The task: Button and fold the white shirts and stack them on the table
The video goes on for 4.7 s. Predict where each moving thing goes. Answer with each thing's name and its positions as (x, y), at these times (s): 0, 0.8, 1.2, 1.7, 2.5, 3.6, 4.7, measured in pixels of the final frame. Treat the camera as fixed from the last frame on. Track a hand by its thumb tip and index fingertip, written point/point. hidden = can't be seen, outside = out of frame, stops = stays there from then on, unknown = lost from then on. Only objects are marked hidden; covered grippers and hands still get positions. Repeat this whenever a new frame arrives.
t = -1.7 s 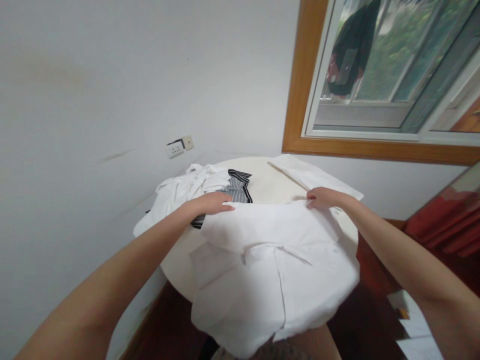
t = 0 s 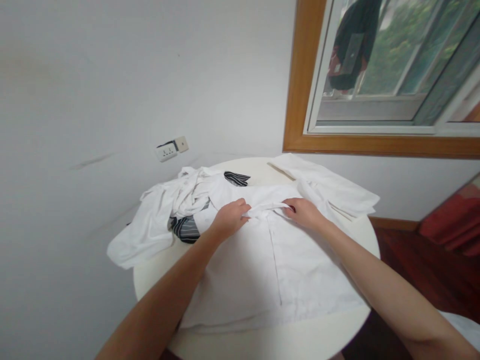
left hand: (247, 217)/(249, 215) (252, 226)/(256, 216) (263, 232)/(267, 223) (218, 193)/(215, 185) (212, 202)/(218, 194) (254, 215)/(250, 199) (221, 193)/(218, 183)
right hand: (287, 209)/(283, 210) (281, 212)/(280, 213) (278, 222)/(276, 224) (310, 190)/(309, 183) (313, 192)/(308, 188) (282, 201)/(283, 189) (307, 189)/(312, 183)

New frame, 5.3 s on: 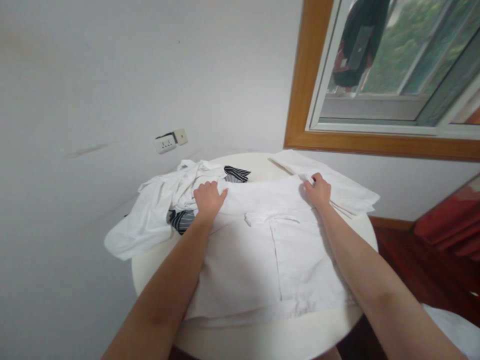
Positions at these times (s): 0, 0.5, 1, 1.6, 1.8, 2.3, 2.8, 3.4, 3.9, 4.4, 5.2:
white collared shirt: (271, 248) (270, 241) (267, 230) (268, 229) (268, 229) (268, 229) (268, 230) (268, 228) (270, 231) stops
left hand: (225, 189)/(216, 187) (224, 176)/(217, 173) (238, 184)/(238, 168) (255, 214)/(257, 204) (251, 214)/(255, 203) (248, 210)/(250, 211) (247, 212)/(244, 215) (254, 263)/(256, 243) (242, 277)/(252, 263) (264, 281)/(268, 270) (266, 274)/(271, 270)
right hand: (307, 182)/(310, 180) (309, 178)/(311, 177) (297, 178)/(296, 168) (287, 209)/(280, 200) (286, 211)/(279, 203) (282, 211)/(276, 207) (285, 211)/(279, 211) (302, 245)/(289, 232) (312, 290)/(294, 265) (291, 283)/(281, 271) (289, 274)/(281, 270)

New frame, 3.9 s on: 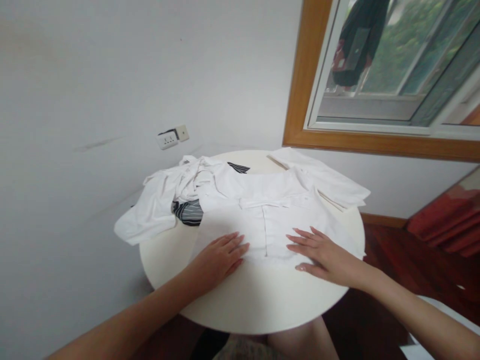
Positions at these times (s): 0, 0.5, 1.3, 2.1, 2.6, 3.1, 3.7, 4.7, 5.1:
white collared shirt: (265, 220) (266, 223) (266, 222) (267, 217) (266, 214) (267, 211) (257, 183) (256, 191) (255, 192)
left hand: (240, 260)/(248, 249) (259, 263)/(263, 254) (261, 256)/(266, 254) (247, 254)/(258, 244) (195, 242)/(213, 229) (199, 216)/(200, 219) (210, 168)/(205, 169) (250, 190)/(250, 185) (249, 191)/(246, 184)
right hand: (302, 270)/(287, 250) (283, 264)/(275, 255) (281, 256)/(275, 254) (291, 253)/(279, 245) (340, 245)/(324, 238) (349, 220)/(341, 217) (306, 169)/(308, 170) (255, 189)/(258, 183) (263, 188)/(264, 181)

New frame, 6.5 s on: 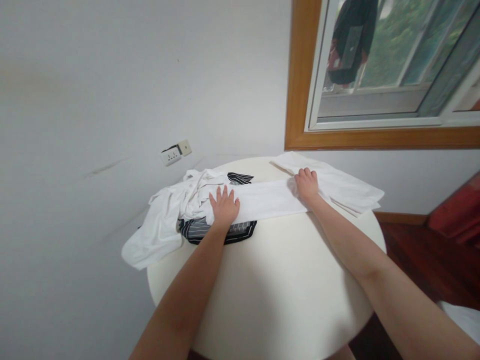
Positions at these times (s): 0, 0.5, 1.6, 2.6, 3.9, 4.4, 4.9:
white collared shirt: (263, 199) (263, 198) (266, 199) (263, 200) (354, 181) (323, 176) (326, 177)
left hand: (237, 199)/(233, 191) (235, 199)/(230, 192) (235, 200)/(230, 190) (227, 200)/(219, 200) unknown
right hand: (298, 179)/(295, 180) (299, 178)/(296, 179) (302, 182)/(300, 181) (303, 181)/(310, 181) (416, 144)/(416, 142) (357, 174)/(360, 175) (352, 185)/(361, 176)

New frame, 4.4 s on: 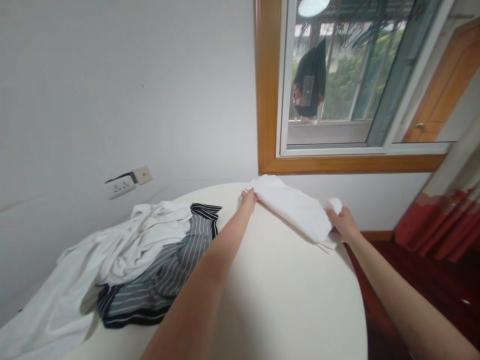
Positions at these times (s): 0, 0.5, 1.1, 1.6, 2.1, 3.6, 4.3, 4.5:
white collared shirt: (295, 207) (298, 208) (301, 216) stops
crumpled white shirt: (94, 261) (94, 261) (94, 269) (106, 261) (111, 247) (104, 257) stops
grey and black striped shirt: (169, 272) (169, 272) (169, 272) (169, 272) (161, 280) (217, 296) (241, 284) (243, 282)
left hand: (254, 186)/(247, 184) (283, 207)/(266, 196) (160, 238)/(155, 221) (135, 250)/(111, 246) (82, 246)/(85, 228) (112, 253)/(100, 231) stops
right hand: (327, 206)/(329, 205) (323, 219)/(331, 208) (270, 229)/(270, 215) (201, 299)/(195, 284) (202, 299)/(197, 282) (282, 302)/(287, 303) (160, 297)/(163, 270) (192, 281)/(172, 279)

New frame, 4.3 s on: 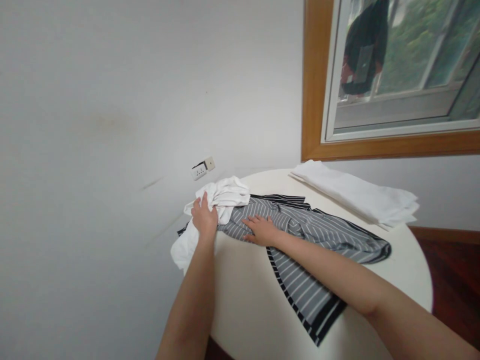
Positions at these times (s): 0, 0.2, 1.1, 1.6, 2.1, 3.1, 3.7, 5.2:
grey and black striped shirt: (300, 238) (301, 238) (310, 255) (311, 260) (312, 255) (321, 255) (318, 259) (304, 254)
left hand: (213, 206)/(205, 193) (212, 206)/(204, 193) (220, 207)/(209, 197) (228, 211)/(208, 196) (240, 224)/(241, 220) (280, 243)/(284, 239) (274, 226)/(267, 224) (230, 199)/(233, 201)
right hand: (244, 237)/(241, 222) (260, 232)/(247, 230) (332, 266)/(354, 280) (298, 233)/(291, 227) (294, 209)/(294, 202) (301, 200)/(299, 195) (293, 205)/(290, 195) (304, 221)/(303, 221)

